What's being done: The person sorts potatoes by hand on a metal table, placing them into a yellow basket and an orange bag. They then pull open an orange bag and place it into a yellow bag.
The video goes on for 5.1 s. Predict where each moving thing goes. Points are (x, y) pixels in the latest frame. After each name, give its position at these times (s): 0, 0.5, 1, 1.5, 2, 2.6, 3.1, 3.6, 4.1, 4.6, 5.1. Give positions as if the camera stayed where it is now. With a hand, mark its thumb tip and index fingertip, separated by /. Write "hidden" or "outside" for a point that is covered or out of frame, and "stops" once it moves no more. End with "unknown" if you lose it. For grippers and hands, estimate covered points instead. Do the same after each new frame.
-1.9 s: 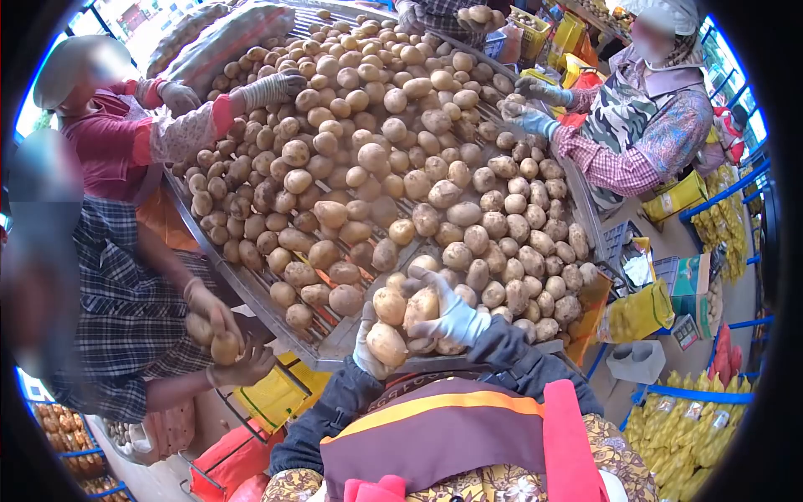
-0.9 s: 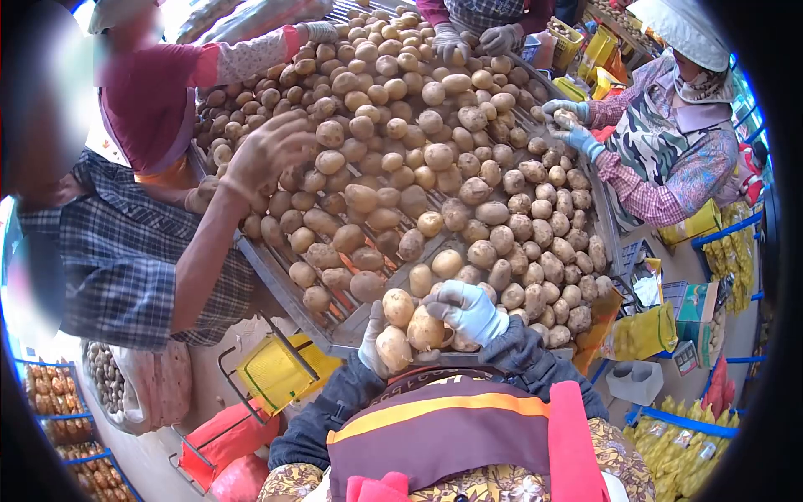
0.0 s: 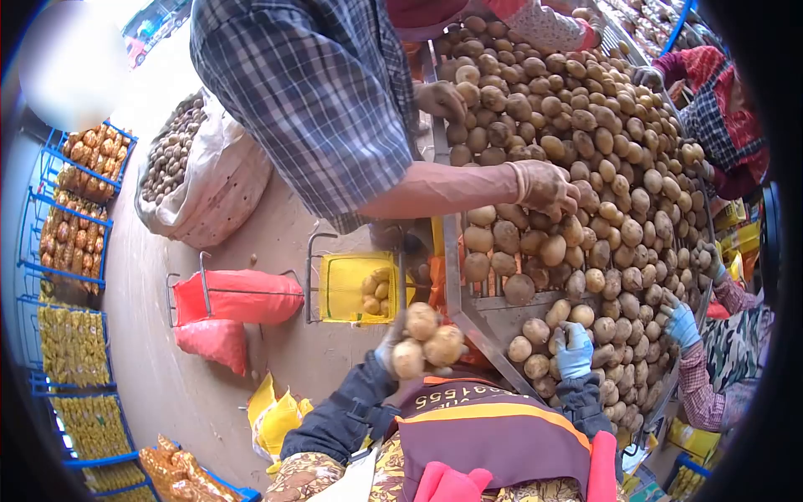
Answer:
left hand: (395, 309)/(444, 319) (376, 289)/(368, 270) (537, 389)/(569, 369) (551, 400)/(585, 388) (556, 405)/(591, 392) (578, 393)/(602, 366) (576, 405)/(604, 389) (592, 418)/(615, 404) (609, 413)/(629, 398) (635, 352)/(632, 361) (626, 363)/(623, 359)
right hand: (559, 331)/(562, 326) (526, 344)/(533, 323) (574, 422)/(593, 407) (596, 420)/(613, 412) (584, 416)/(603, 403) (653, 354)/(669, 343) (654, 375)/(660, 370) (671, 327)/(681, 313) (670, 321)/(678, 306) (666, 331)/(675, 324) (659, 308)/(667, 308)

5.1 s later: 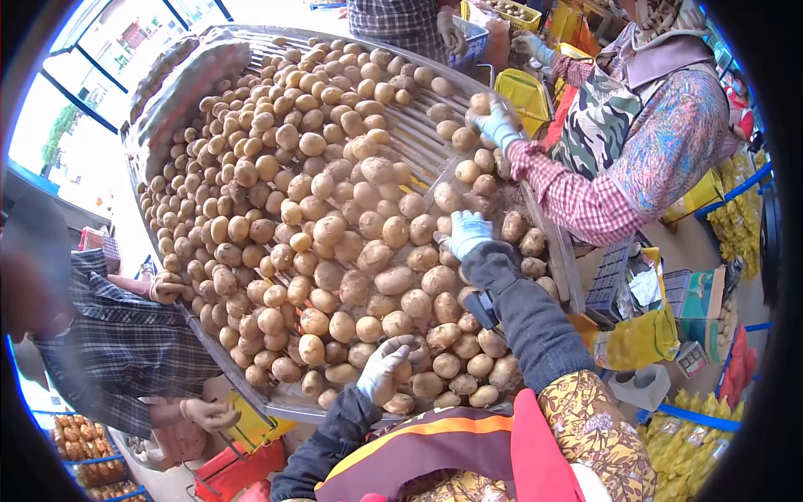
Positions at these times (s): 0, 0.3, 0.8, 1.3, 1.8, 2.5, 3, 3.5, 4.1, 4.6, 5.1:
handful of potatoes: (400, 368) (394, 368) (400, 353) (322, 392) (237, 445) hidden hidden hidden hidden hidden hidden
handful of potatoes: hidden hidden hidden hidden hidden hidden hidden hidden hidden (341, 377) (286, 401)
left hand: (404, 347)/(410, 339) (391, 341)/(404, 333) (375, 337)/(394, 329) (300, 368)/(336, 369) (221, 449)/(228, 434) (205, 472)/(205, 473) (316, 438)/(311, 422) (375, 413)/(377, 382) (335, 391)/(341, 371) (347, 382)/(345, 366) (260, 392)/(295, 380)
right hand: (436, 237)/(456, 219) (452, 229)/(448, 245) (443, 308)/(413, 333) (322, 381)/(323, 373) (322, 370)/(295, 355) (317, 372)/(288, 358) (368, 397)/(367, 367) (415, 401)/(411, 379) (372, 379)/(392, 355) (338, 356)/(355, 339) (309, 335)/(297, 320)

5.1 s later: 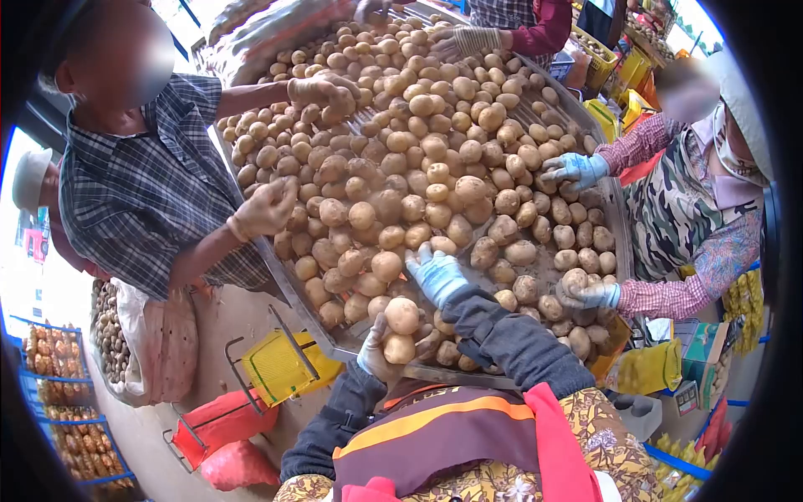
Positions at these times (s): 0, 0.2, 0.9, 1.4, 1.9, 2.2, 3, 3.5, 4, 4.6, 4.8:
handful of potatoes: (400, 330) (390, 336) (345, 374) (348, 380) (290, 405) (267, 387) hidden hidden hidden hidden hidden
handful of potatoes: hidden hidden hidden hidden hidden hidden hidden hidden (413, 274) (437, 301) (432, 305)
left hand: (376, 315)/(411, 309) (361, 318)/(400, 310) (301, 363)/(345, 348) (314, 364)/(351, 353) (260, 399)/(280, 387) (247, 395)/(266, 382) (451, 336)/(447, 290) (444, 317)/(440, 302) (410, 251)/(414, 252) (454, 296)/(434, 259) (417, 304)/(433, 282)
right hand: (423, 269)/(410, 253) (425, 281)/(424, 277) (422, 267)/(412, 241) (352, 336)/(343, 339) (336, 325)/(332, 321) (430, 237)/(431, 227) (492, 338)/(497, 310) (468, 300)/(462, 272) (481, 206)/(489, 184) (503, 228)/(494, 227) (477, 254)/(483, 233)

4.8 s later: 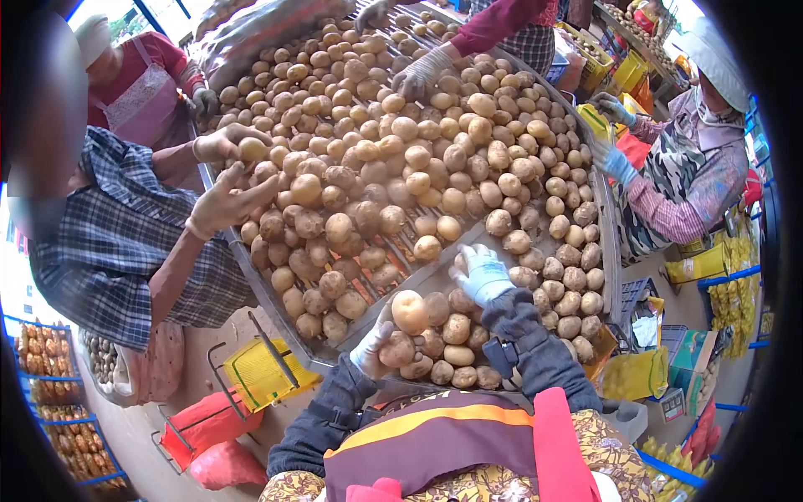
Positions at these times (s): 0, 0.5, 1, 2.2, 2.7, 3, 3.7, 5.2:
handful of potatoes: (404, 329) (312, 371) hidden hidden hidden hidden hidden hidden
left hand: (387, 330)/(405, 303) (280, 370)/(316, 349) (245, 378)/(228, 369) (494, 290)/(514, 263) (499, 302)/(515, 272) (482, 329)/(487, 291) (468, 343)/(474, 298) (433, 344)/(435, 306)
right hand: (454, 272)/(461, 249) (330, 397)/(313, 362) (514, 309)/(519, 283) (555, 286)/(562, 270) (544, 241)/(552, 224) (553, 259)/(566, 239) (553, 370)/(573, 345) (540, 387)/(552, 367)

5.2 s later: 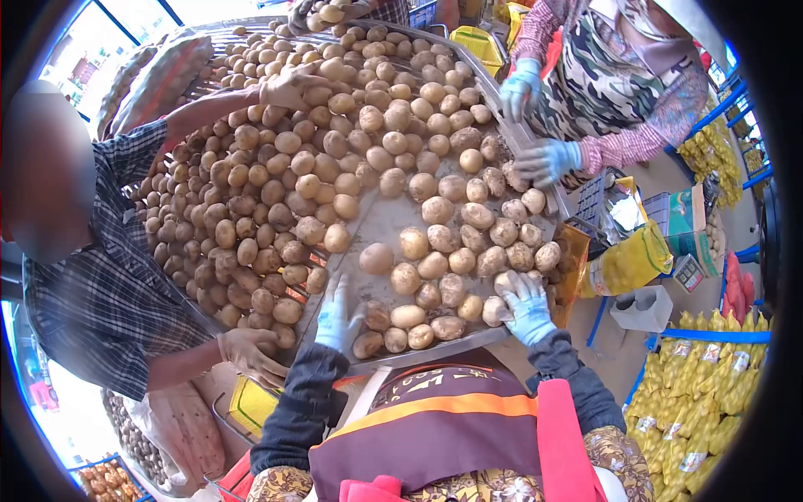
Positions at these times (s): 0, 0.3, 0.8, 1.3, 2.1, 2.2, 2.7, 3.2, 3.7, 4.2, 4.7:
handful of potatoes: hidden hidden (342, 325) (328, 348) (323, 349) (321, 349) (288, 364) (272, 376) (244, 414) hidden hidden
large pinkish potato: (376, 259) (376, 259) (369, 264) (347, 288) (321, 287) stops
left hand: (363, 308)/(345, 274) (373, 338)/(359, 306) (316, 313)/(334, 296) (305, 322)/(326, 307) (301, 329)/(318, 320) (296, 332)/(315, 322) (264, 355)/(282, 345) (252, 366)/(273, 349) (232, 419)/(237, 408) (249, 445)/(254, 436) (273, 393)/(282, 377)
right hand: (500, 311)/(502, 285) (438, 272)/(428, 247) (369, 284)/(364, 253) (348, 266)/(334, 286) (387, 257)/(394, 252) (384, 266)/(390, 257) (290, 327)/(269, 313) (272, 338)/(269, 329) (279, 345)/(250, 337) (263, 350)/(235, 345) (289, 342)/(266, 331)

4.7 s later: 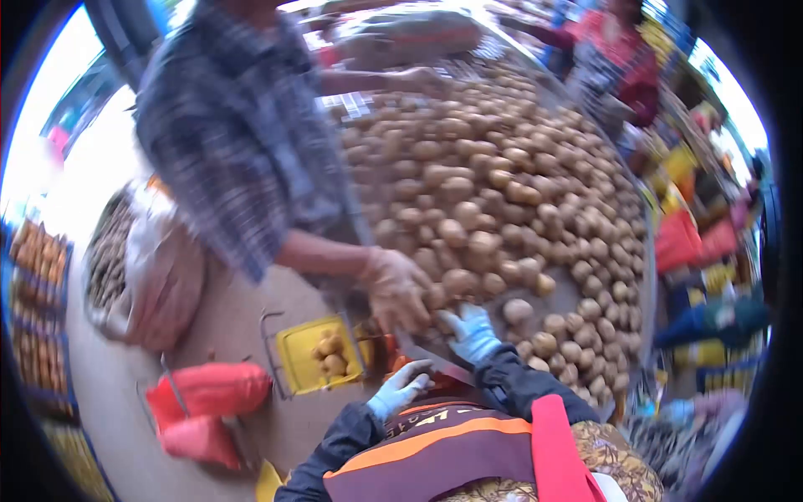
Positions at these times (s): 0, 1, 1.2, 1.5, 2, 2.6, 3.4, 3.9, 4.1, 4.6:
orange mesh bag: (394, 358) (394, 358) (394, 358) (394, 358) (394, 358) (394, 358) (411, 369) (430, 369) (425, 363) (438, 378)
left hand: (426, 376)/(431, 363) (533, 414)/(559, 404) (530, 410)/(558, 401) (529, 410)/(559, 405) (532, 410)/(559, 403) (531, 408)/(558, 401) (532, 411)/(557, 399) (480, 427)/(487, 407) (476, 403)/(465, 399) (450, 392)/(455, 391)
right hand: (450, 335)/(440, 313) (485, 488)/(485, 486) outside outside (417, 494)/(415, 492) (470, 413)/(474, 413) (476, 381)/(480, 380) (473, 405)/(471, 402) (462, 407)/(463, 404) (492, 420)/(491, 420)

